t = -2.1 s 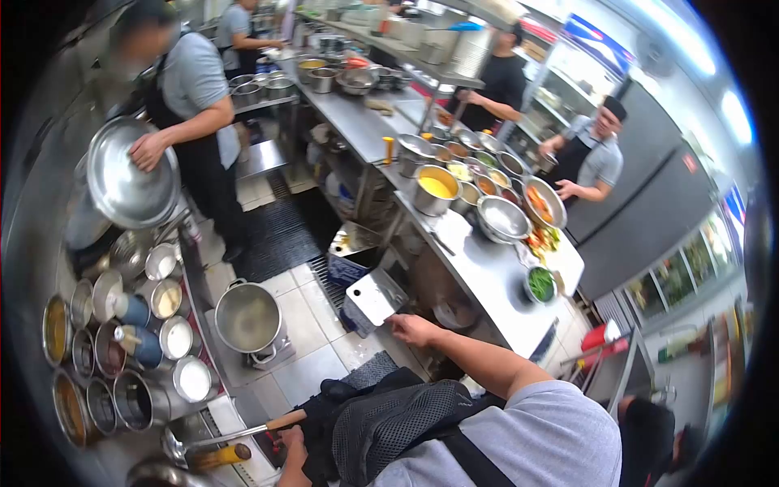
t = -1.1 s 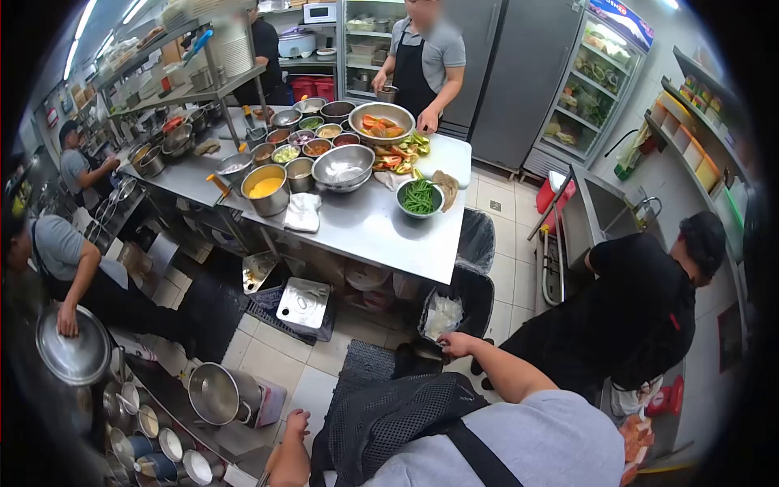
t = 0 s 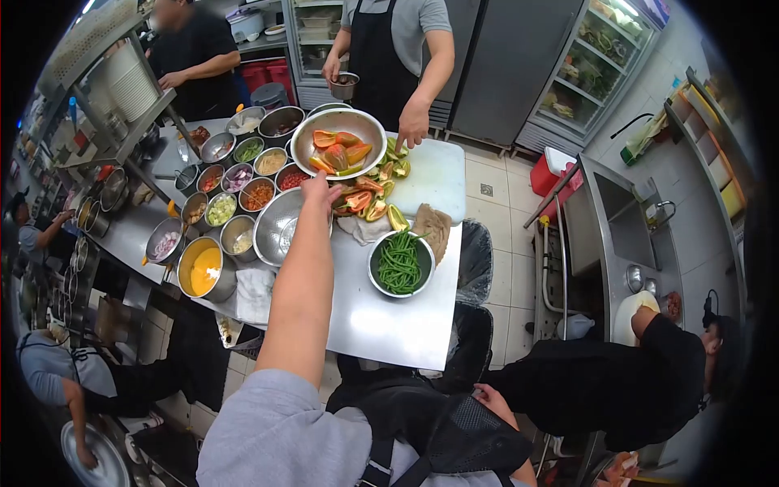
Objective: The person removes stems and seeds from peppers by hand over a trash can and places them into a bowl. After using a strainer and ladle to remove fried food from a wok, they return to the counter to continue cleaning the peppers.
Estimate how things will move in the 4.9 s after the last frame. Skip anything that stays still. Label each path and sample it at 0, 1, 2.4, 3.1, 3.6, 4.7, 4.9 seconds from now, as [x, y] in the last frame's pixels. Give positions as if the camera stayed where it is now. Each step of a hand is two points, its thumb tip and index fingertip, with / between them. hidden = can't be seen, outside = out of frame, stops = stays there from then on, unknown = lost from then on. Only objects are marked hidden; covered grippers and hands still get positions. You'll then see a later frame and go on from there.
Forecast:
large steel colander bowl of peppers: [338, 144] [298, 286] [313, 315] stops
small steel bowl of green beans: [400, 263] [400, 263] [399, 265] [437, 226] [428, 188] stops
red pepper piece: hidden hidden hidden [363, 223] [364, 281] hidden hidden
left hand: [325, 166]/[323, 170] [246, 313]/[250, 304] [361, 240]/[359, 226] [361, 229]/[352, 217] [354, 286]/[358, 276] [486, 305]/[492, 312] [493, 311]/[498, 320]
right hand: [474, 397]/[474, 384] [462, 365]/[456, 352] [420, 280]/[415, 282] [452, 244]/[447, 243] [408, 230]/[404, 236] [488, 325]/[498, 314] [494, 325]/[502, 317]

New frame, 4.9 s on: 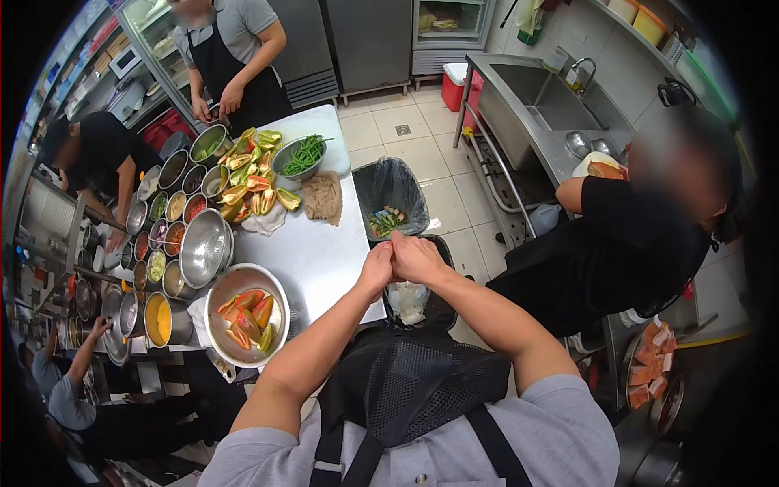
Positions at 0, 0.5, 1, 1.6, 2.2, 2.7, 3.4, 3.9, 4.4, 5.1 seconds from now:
red pepper piece: hidden hidden [408, 253] [389, 240] [383, 236] [382, 227] [393, 218] [382, 223] [402, 198] [390, 231]
left hand: [387, 238]/[400, 245] [402, 239]/[405, 251] [403, 241]/[411, 251] [385, 230]/[392, 222] [370, 222]/[379, 210] [373, 217]/[375, 199] [390, 218]/[396, 202] [369, 209]/[376, 195] [407, 219]/[411, 188] [383, 246]/[387, 217]
right hand: [394, 252]/[401, 241] [407, 246]/[413, 241] [412, 245]/[414, 242] [418, 245]/[416, 229] [401, 248]/[402, 244] [406, 230]/[402, 222] [388, 226]/[390, 230] [409, 231]/[413, 237] [432, 241]/[420, 217] [417, 262]/[406, 242]

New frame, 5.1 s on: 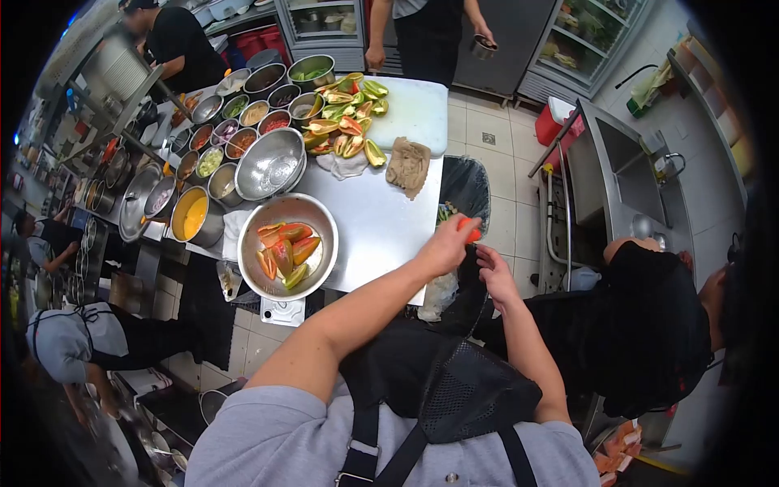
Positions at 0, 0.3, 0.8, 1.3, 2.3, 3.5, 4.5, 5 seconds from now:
red pepper piece: [469, 229] [337, 228] [309, 261] stops
green pepper piece: [374, 153] [374, 153] [374, 153] [388, 161] [409, 217] [446, 237] [443, 239] [445, 253]
left hand: [459, 240]/[475, 216] [340, 236]/[344, 208] [357, 170]/[367, 149] [382, 154]/[386, 146] [411, 192]/[420, 188] [458, 225]/[461, 234] [446, 217]/[456, 231] [458, 231]/[460, 246]
right hand: [480, 269]/[477, 246] [475, 283]/[486, 285] [464, 305]/[469, 288] [456, 348]/[462, 337] [412, 215]/[424, 196] [453, 230]/[462, 230] [469, 245]/[481, 225] [462, 233]/[466, 237]

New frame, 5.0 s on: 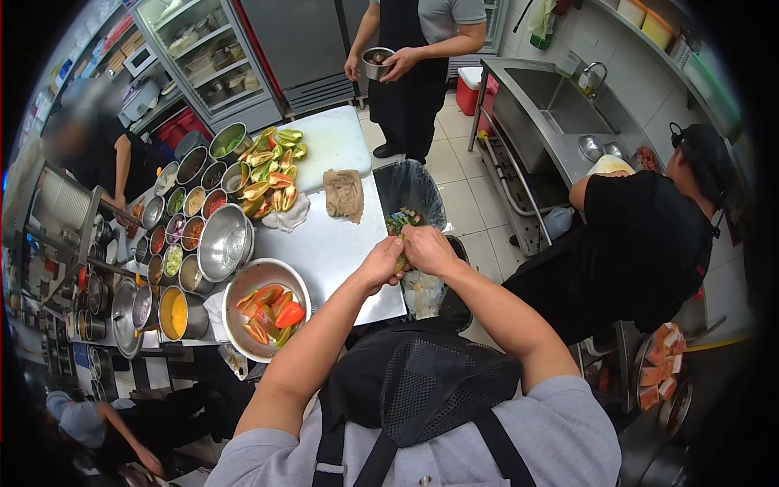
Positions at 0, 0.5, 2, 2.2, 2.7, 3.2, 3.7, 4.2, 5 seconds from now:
green pepper piece: [400, 258] [401, 251] [284, 298] stops
yellow-green pepper piece: hidden hidden hidden hidden [250, 190] [368, 235] [399, 241] [404, 240] [412, 239]
left hand: [399, 235]/[408, 247] [395, 233]/[407, 230] [255, 192]/[245, 175] [250, 189]/[247, 181] [253, 193]/[240, 167] [350, 210]/[365, 194] [390, 210]/[403, 203] [397, 211]/[409, 221] [412, 213]/[419, 231]
right hand: [405, 235]/[411, 236] [414, 224]/[410, 229] [425, 267]/[426, 264] [422, 284]/[424, 278] [411, 249]/[410, 240] [368, 234]/[364, 200] [395, 221]/[402, 209] [404, 220]/[411, 215] [421, 223]/[425, 223]

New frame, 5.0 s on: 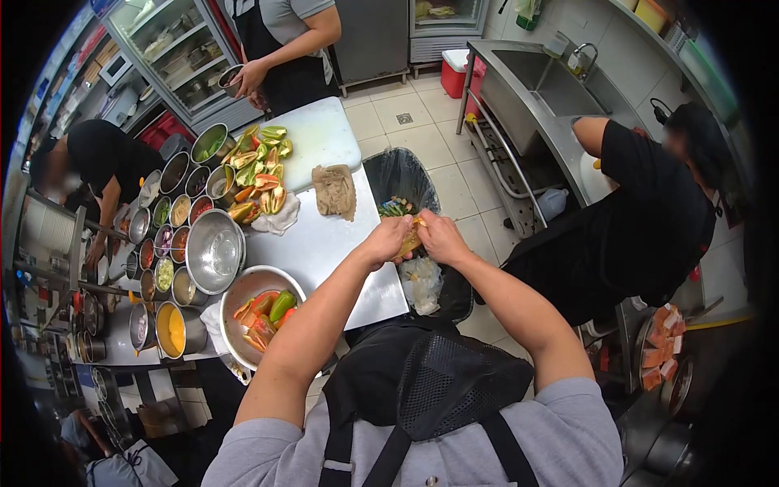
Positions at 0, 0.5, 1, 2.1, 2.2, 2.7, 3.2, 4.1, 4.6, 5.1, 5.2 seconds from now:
yellow-green pepper piece: [410, 236] [405, 230] [415, 235] [428, 235] [410, 240] [301, 285] [277, 321] stops
orange-red pepper piece: hidden hidden hidden hidden hidden hidden hidden [280, 224] [291, 229] [352, 224] [355, 227]
left hand: [410, 212]/[418, 229] [390, 201]/[414, 209] [413, 210]/[418, 220] [426, 243]/[422, 216] [408, 236]/[409, 222] [293, 280]/[293, 270] [274, 198]/[259, 184] [273, 213]/[269, 192] [287, 235]/[277, 225] [359, 238]/[350, 208] [365, 237]/[353, 205]
right hand: [420, 221]/[424, 220] [442, 194]/[440, 193] [422, 217]/[422, 212] [437, 211]/[420, 222] [436, 219]/[424, 227] [409, 259]/[411, 264] [414, 276]/[428, 278] [419, 266]/[423, 267] [441, 277]/[445, 276] [360, 225]/[358, 195] [361, 230]/[364, 206]

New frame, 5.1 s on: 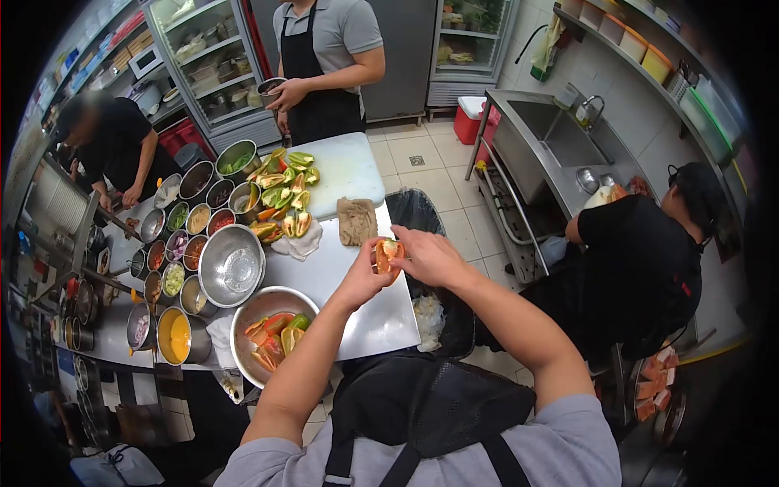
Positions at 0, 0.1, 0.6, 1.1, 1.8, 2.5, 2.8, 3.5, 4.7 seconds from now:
orange-red pepper piece: [387, 254] [389, 257] [403, 272] [405, 278] [425, 272] [434, 276] [433, 253] [446, 233] [243, 307]
left hand: [392, 268]/[385, 240] [396, 268]/[389, 237] [409, 288]/[407, 260] [414, 295]/[409, 265] [429, 292]/[430, 272] [429, 285]/[426, 272] [428, 257]/[430, 248] [432, 241]/[446, 222] [250, 322]/[240, 297]
right hand: [396, 256]/[397, 228] [396, 261]/[399, 238] [411, 273]/[417, 263] [414, 278]/[418, 265] [428, 273]/[434, 264] [451, 274]/[449, 268] [457, 279]/[455, 262] [481, 253]/[467, 255] [453, 285]/[440, 282]

